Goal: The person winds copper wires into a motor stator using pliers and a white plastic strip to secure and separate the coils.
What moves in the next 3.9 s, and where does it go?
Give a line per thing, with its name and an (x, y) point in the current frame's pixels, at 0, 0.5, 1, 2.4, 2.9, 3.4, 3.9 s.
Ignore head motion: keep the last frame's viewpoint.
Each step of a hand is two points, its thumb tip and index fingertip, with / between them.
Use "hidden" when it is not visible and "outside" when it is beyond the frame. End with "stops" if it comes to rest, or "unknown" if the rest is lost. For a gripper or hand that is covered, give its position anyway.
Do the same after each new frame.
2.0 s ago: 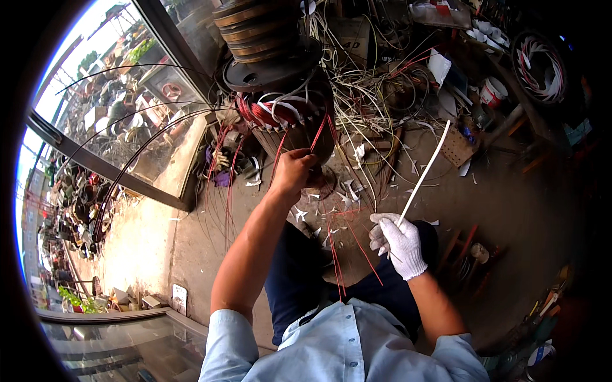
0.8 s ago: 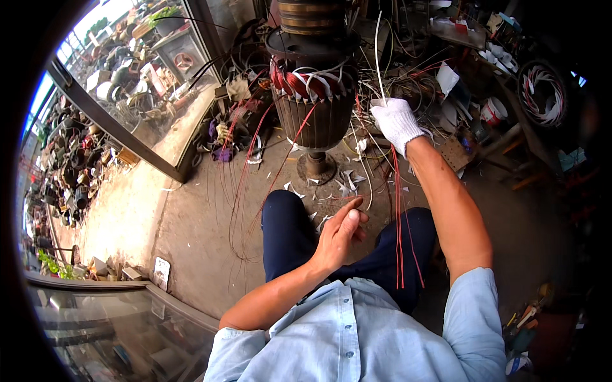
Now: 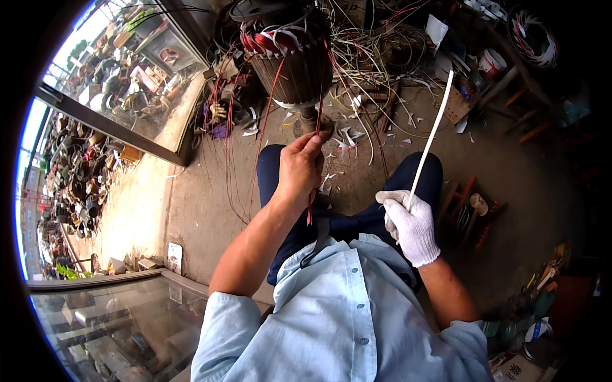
white insulating sleeve: (428, 145) (303, 117) (297, 106) (267, 220) stops
bundle of red copper wires: (318, 129) (304, 159) (305, 151) (282, 157) stops
left hand: (319, 136)/(330, 139) (299, 229)/(307, 231) (290, 79)/(299, 79) (266, 224)/(264, 216) (265, 221)/(273, 217) (269, 221)/(275, 216) (268, 217)/(273, 215)
right hand: (384, 202)/(376, 201) (296, 168)/(299, 179) (295, 174)/(302, 186) (262, 193)/(269, 195) stops

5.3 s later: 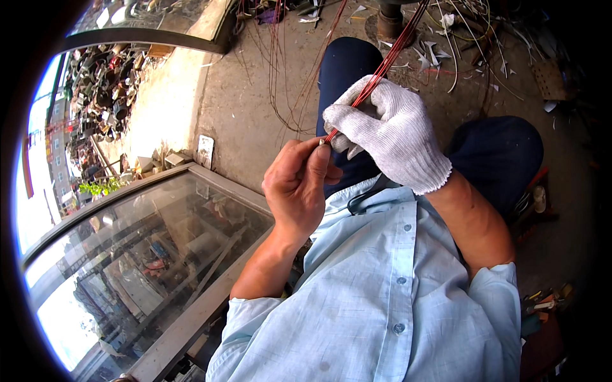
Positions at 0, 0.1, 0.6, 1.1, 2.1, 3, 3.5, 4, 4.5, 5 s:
white insulating sleeve: (322, 142) (324, 142) (329, 146) (330, 146) (329, 146) (317, 168) (310, 182) (312, 131) (318, 160) (335, 149)
bundle of red copper wires: (379, 74) (380, 75) (381, 76) (381, 76) hidden (371, 72) (363, 62) (373, 38) (392, 9) (407, 11)
left hand: (324, 149)/(328, 142) (325, 149)/(329, 142) (331, 153)/(335, 145) (330, 151)/(334, 142) (329, 153)/(330, 139) (328, 147)/(330, 137) (312, 145)/(329, 149) (313, 132)/(315, 135) (343, 100)/(347, 118) (342, 138)/(339, 163)

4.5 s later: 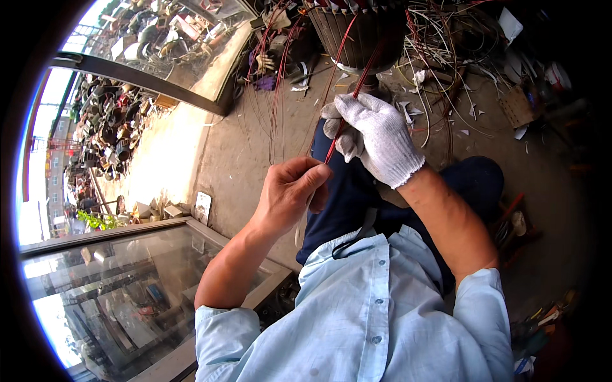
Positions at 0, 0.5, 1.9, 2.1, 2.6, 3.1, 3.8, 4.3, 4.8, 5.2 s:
white insulating sleeve: (306, 210) (319, 202) hidden hidden hidden (332, 218) (332, 221) (338, 226) (345, 217) (341, 225)
bundle of red copper wires: (357, 93) (368, 91) (364, 59) (378, 75) (380, 74) (377, 101) (388, 105) (377, 95) (380, 75) (377, 93)
left hand: (324, 164)/(327, 178) (324, 193)/(323, 213) (314, 167)/(321, 171) (317, 160)/(329, 164) (336, 153)/(335, 168) (349, 173)/(349, 186) (349, 182)/(349, 200) (355, 167)/(362, 186) (368, 146)/(369, 169) (355, 155)/(354, 187)
right hand: (346, 96)/(331, 109) (359, 94)/(348, 102) (350, 98)/(345, 116) (351, 112)/(348, 127) (342, 144)/(341, 154) (361, 125)/(349, 131) (369, 124)/(361, 133) (373, 78)/(366, 92) (368, 76)/(361, 92) (374, 75)/(366, 94)

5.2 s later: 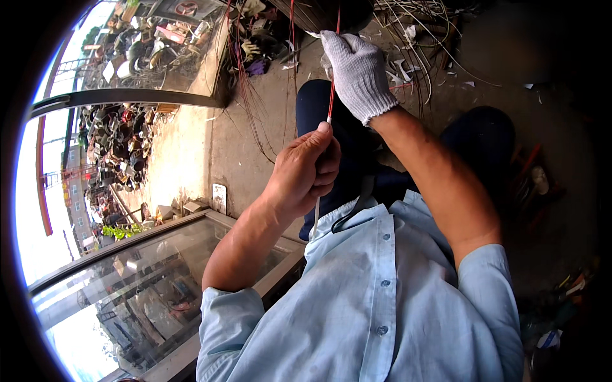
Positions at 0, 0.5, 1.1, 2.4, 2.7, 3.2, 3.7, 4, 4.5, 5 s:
white insulating sleeve: (318, 196) (318, 180) (339, 173) (342, 160) (336, 155) (337, 158) (333, 151) (341, 143) (343, 134) (344, 140)
bundle of red copper wires: (336, 53) (323, 34) (354, 36) (361, 21) (365, 20) (370, 30) (362, 31) (377, 33) (383, 28) (370, 21)
left hand: (322, 121)/(325, 155) (318, 95)/(323, 124) (338, 126)/(346, 152) (339, 99)/(350, 128) (338, 87)/(341, 117) (349, 93)/(353, 120) (330, 160)/(337, 177) (338, 151)/(344, 170) (345, 143)/(348, 161) (346, 151)/(351, 171)
right hand: (324, 36)/(325, 57) (310, 44)/(309, 50) outside/(336, 2) outside outside outside (335, 93)/(335, 108) (347, 91)/(346, 105) (340, 110)/(342, 124) (349, 76)/(347, 92)

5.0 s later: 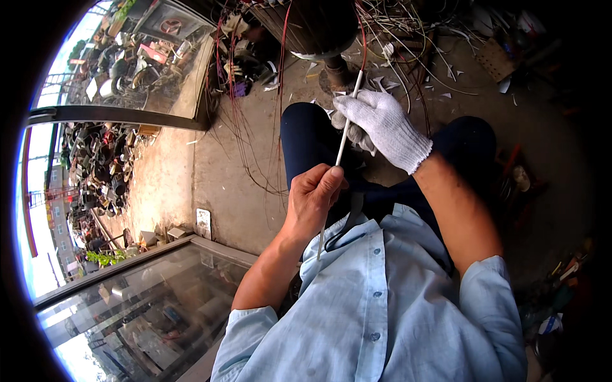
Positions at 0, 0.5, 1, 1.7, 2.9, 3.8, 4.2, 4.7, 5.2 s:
white insulating sleeve: (339, 158) (343, 158) (351, 154) (352, 155) (359, 155) (362, 142) (367, 150) (365, 146) (369, 139)
bundle of red copper wires: (364, 40) (371, 42) (379, 36) (379, 39) (384, 33) (388, 28) (391, 28) (391, 29) (406, 24)
left hand: (341, 169)/(346, 188) (344, 166)/(349, 184) (353, 162)/(352, 182) (352, 167)/(355, 184) (354, 168)/(359, 186) (362, 156)/(364, 175) (360, 170)/(362, 188) (360, 159)/(364, 178) (370, 148)/(372, 167)
right hand: (344, 95)/(341, 110) (342, 111)/(339, 123) (341, 131)/(346, 143) (347, 113)/(343, 122) (355, 110)/(350, 121) (358, 93)/(356, 103) (367, 89)/(364, 104) (365, 92)/(364, 108) (363, 110)/(362, 122)

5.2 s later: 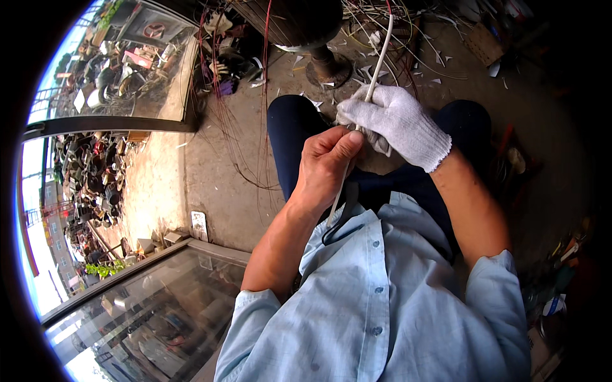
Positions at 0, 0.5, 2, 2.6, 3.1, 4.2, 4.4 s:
white insulating sleeve: (359, 126) (358, 124) (370, 123) (383, 125) (381, 121) (380, 114) (380, 113)
bundle of red copper wires: (389, 7) outside outside outside (360, 2) (365, 1) hidden
left hand: (360, 135)/(364, 155) (356, 151)/(355, 172) (367, 140)/(369, 162) (378, 154)/(377, 173) (379, 147)/(377, 167) (374, 147)/(370, 168) (374, 139)/(372, 159)
right hand: (350, 96)/(350, 109) (362, 29)/(354, 38) (360, 104)/(355, 101) (390, 40)/(373, 42) (382, 43)/(357, 47) (387, 38)/(370, 44) (385, 35)/(366, 41)

